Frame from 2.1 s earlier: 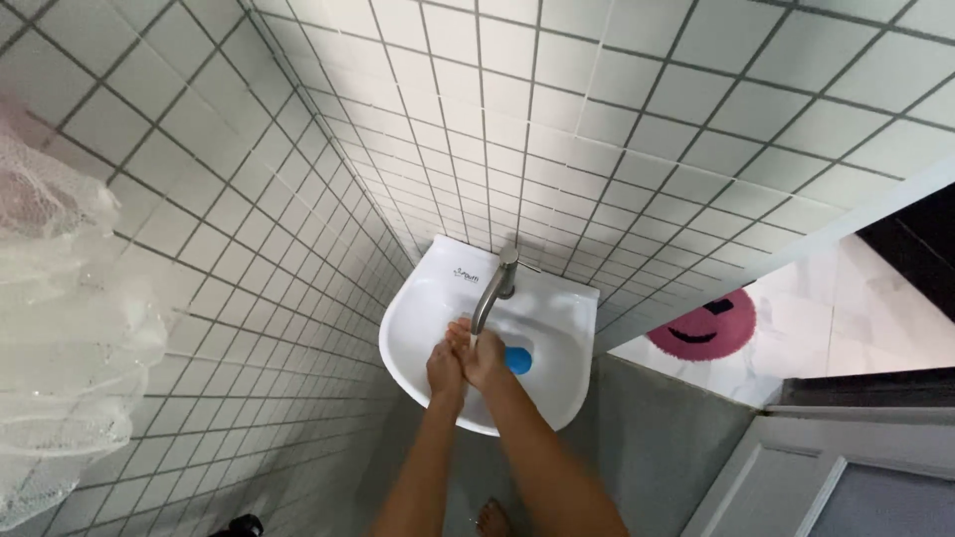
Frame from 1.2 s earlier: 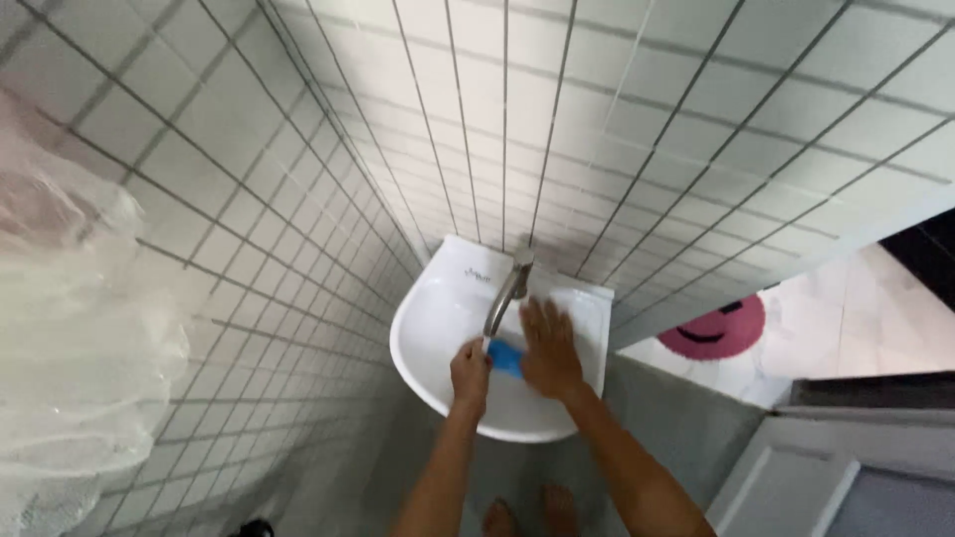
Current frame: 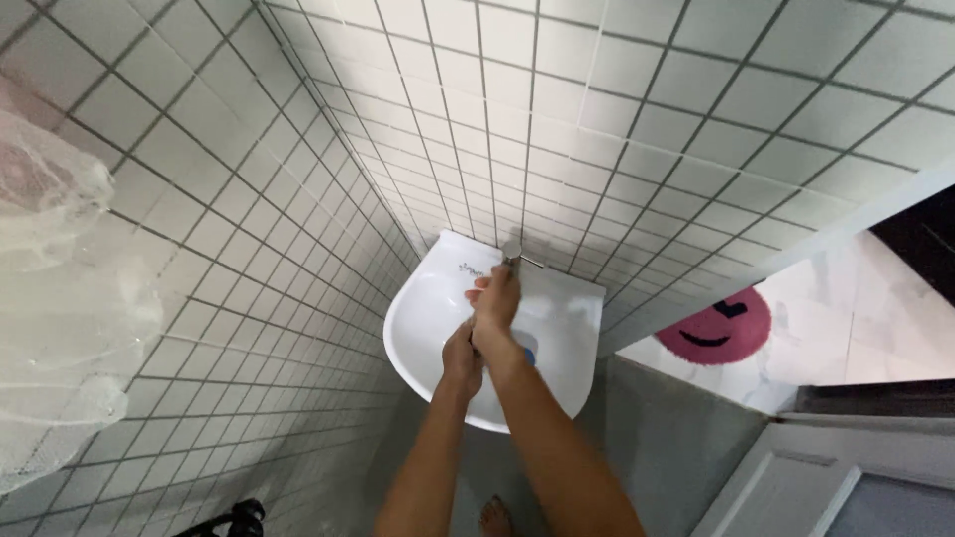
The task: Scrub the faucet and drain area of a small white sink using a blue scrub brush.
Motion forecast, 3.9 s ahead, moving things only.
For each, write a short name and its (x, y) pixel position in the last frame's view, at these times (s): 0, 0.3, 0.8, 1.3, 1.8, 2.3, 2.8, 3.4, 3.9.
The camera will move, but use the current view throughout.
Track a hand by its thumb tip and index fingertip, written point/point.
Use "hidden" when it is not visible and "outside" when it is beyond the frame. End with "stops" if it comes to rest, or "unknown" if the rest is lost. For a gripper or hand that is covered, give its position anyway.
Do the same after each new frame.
blue scrub brush: (528, 357) (528, 357) (528, 357) (496, 342) (508, 314) (461, 324) (514, 274) (495, 281) (430, 280)
left hand: (468, 323)/(484, 317) (469, 325)/(480, 319) (466, 315)/(475, 306) (470, 331)/(473, 316) (452, 315)/(476, 304) (464, 318)/(485, 314) (474, 293)/(489, 290) (463, 315)/(476, 321) (470, 316)/(480, 311)
right hand: (503, 267)/(488, 272) (468, 306)/(470, 314) (496, 278)/(523, 270) (494, 357)/(506, 324) (502, 333)/(523, 304) (472, 348)/(483, 306) (502, 324)/(524, 299) (500, 308)/(521, 269) (484, 289)/(489, 263)

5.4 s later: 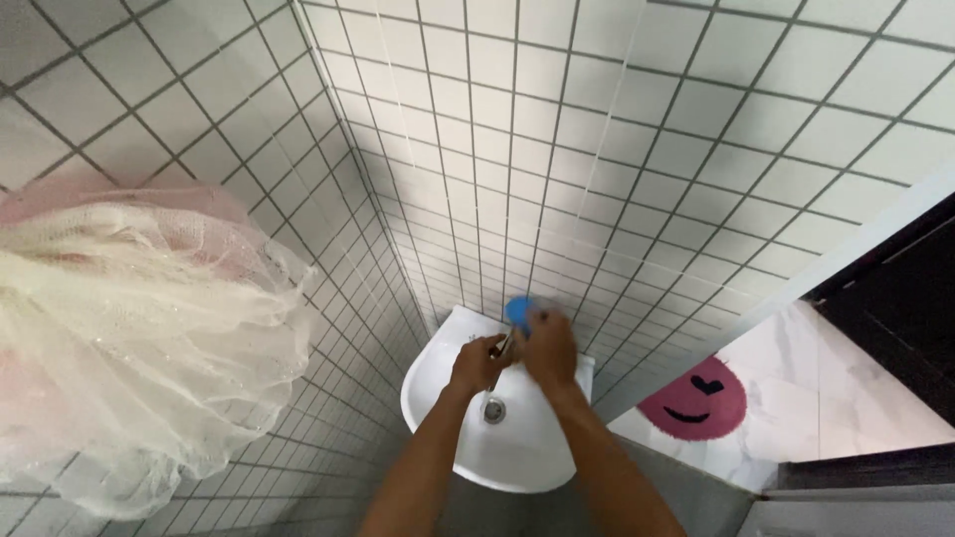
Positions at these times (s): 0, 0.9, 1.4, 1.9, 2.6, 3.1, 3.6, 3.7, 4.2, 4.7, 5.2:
blue scrub brush: (521, 313) (541, 338) (523, 348) (533, 345) (487, 399) (503, 352) (505, 326) (505, 332) (517, 352) (556, 348) (531, 349)
small black drain stopper: (494, 352) (499, 352) hidden hidden hidden hidden hidden hidden hidden (487, 371) (485, 382)
left hand: (511, 356)/(505, 336) (515, 357)/(511, 347) (516, 333)/(509, 339) (502, 338)/(500, 363) (464, 377)/(487, 382) (464, 372)/(477, 374) (509, 354)/(499, 349) (510, 353)/(500, 350) (510, 350)/(502, 357) (476, 354)/(496, 361) (467, 361)/(493, 363)
right hand: (515, 331)/(530, 317) (543, 338)/(551, 335) (516, 348)/(532, 346) (531, 344)/(530, 334) (496, 397)/(503, 384) (505, 363)/(516, 352) (512, 347)/(508, 348) (512, 349)/(503, 346) (532, 350)/(529, 355) (546, 357)/(572, 346) (508, 361)/(531, 340)

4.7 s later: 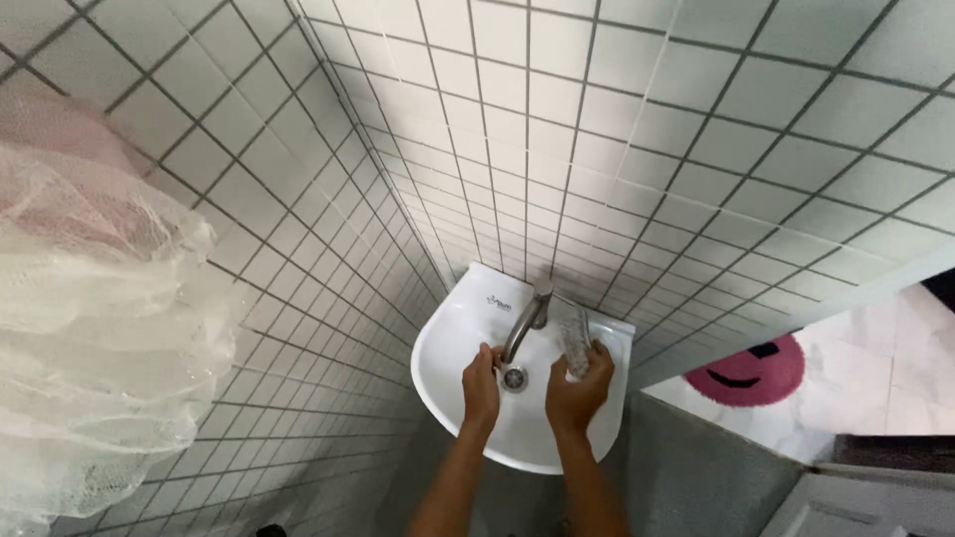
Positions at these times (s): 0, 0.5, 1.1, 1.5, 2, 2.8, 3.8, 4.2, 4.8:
blue scrub brush: (576, 343) (546, 342) (524, 333) (574, 339) (519, 367) (540, 338) (514, 318) (550, 343) (513, 305)
small black drain stopper: (495, 362) (493, 373) (491, 383) (499, 381) hidden hidden (493, 367) (486, 363) (479, 378)
left hand: (483, 344)/(507, 351) (473, 351)/(503, 352) (474, 363)/(496, 358) (486, 364)/(496, 351) (475, 359)/(486, 362) (496, 371)/(496, 354) (493, 367)/(494, 355) (494, 363)/(491, 351) (489, 367)/(486, 361)
right hand: (564, 354)/(595, 342) (519, 354)/(547, 332) (524, 360)/(521, 350) (576, 365)/(568, 355) (513, 374)/(520, 353) (520, 346)/(553, 330) (524, 359)/(510, 330) (530, 368)/(544, 338) (508, 338)/(507, 311)

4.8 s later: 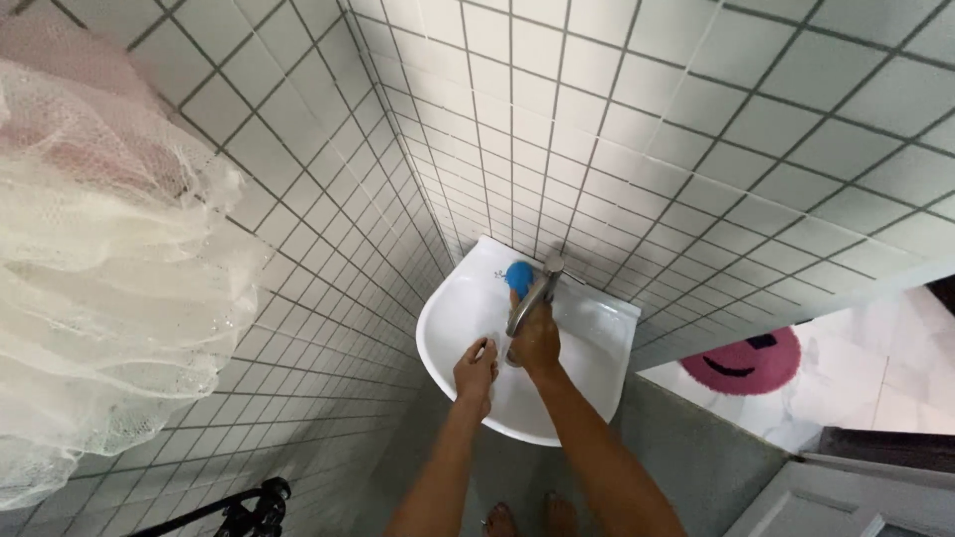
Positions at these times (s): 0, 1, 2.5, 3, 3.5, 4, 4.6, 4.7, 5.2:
blue scrub brush: (521, 283) (534, 374) (544, 365) (497, 343) (460, 338) (452, 336) (549, 350) (560, 351) (564, 358)
small black drain stopper: (482, 354) hidden (490, 350) (466, 352) (438, 355) (464, 355) (494, 356) (498, 346) (492, 356)
left hand: (493, 343)/(490, 338) (514, 345)/(512, 355) (496, 354)/(498, 339) (475, 336)/(493, 336) (474, 335)/(449, 339) (459, 329)/(453, 338) (508, 352)/(502, 333) (510, 351)/(498, 333) (501, 354)/(491, 346)
right hand: (514, 316)/(515, 288) (535, 377)/(534, 364) (560, 364)/(551, 356) (513, 351)/(503, 341) (500, 330)/(496, 332) (503, 326)/(492, 324) (542, 352)/(557, 336) (551, 354)/(570, 336) (552, 361)/(571, 341)

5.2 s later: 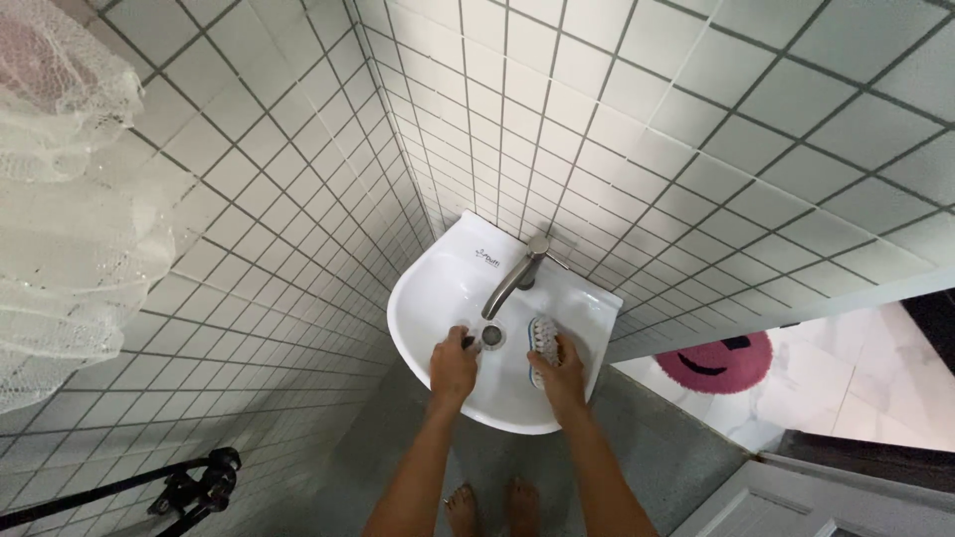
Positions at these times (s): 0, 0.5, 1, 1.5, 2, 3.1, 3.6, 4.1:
blue scrub brush: (543, 349) (545, 350) (543, 352) (521, 359) (527, 369) (542, 341) (546, 336) (527, 340)
small black drain stopper: (467, 342) hidden hidden hidden hidden (475, 316) (476, 318) (486, 329)
metal faucet lever: (558, 261) (558, 261) (558, 261) (558, 261) (550, 272) (550, 231) stops
left hand: (477, 340)/(467, 330) (493, 338)/(491, 329) (484, 331)/(484, 328) (489, 334)/(481, 325) (489, 335)/(482, 328) (474, 321)/(472, 317) (476, 323)/(472, 320) (482, 330)/(478, 324)
right hand: (530, 352)/(552, 332) (534, 352)/(553, 335) (534, 354)/(550, 335) (521, 373)/(536, 343) (545, 289)/(553, 278) (531, 360)/(552, 337) (535, 350)/(553, 331) (520, 353)/(539, 332)

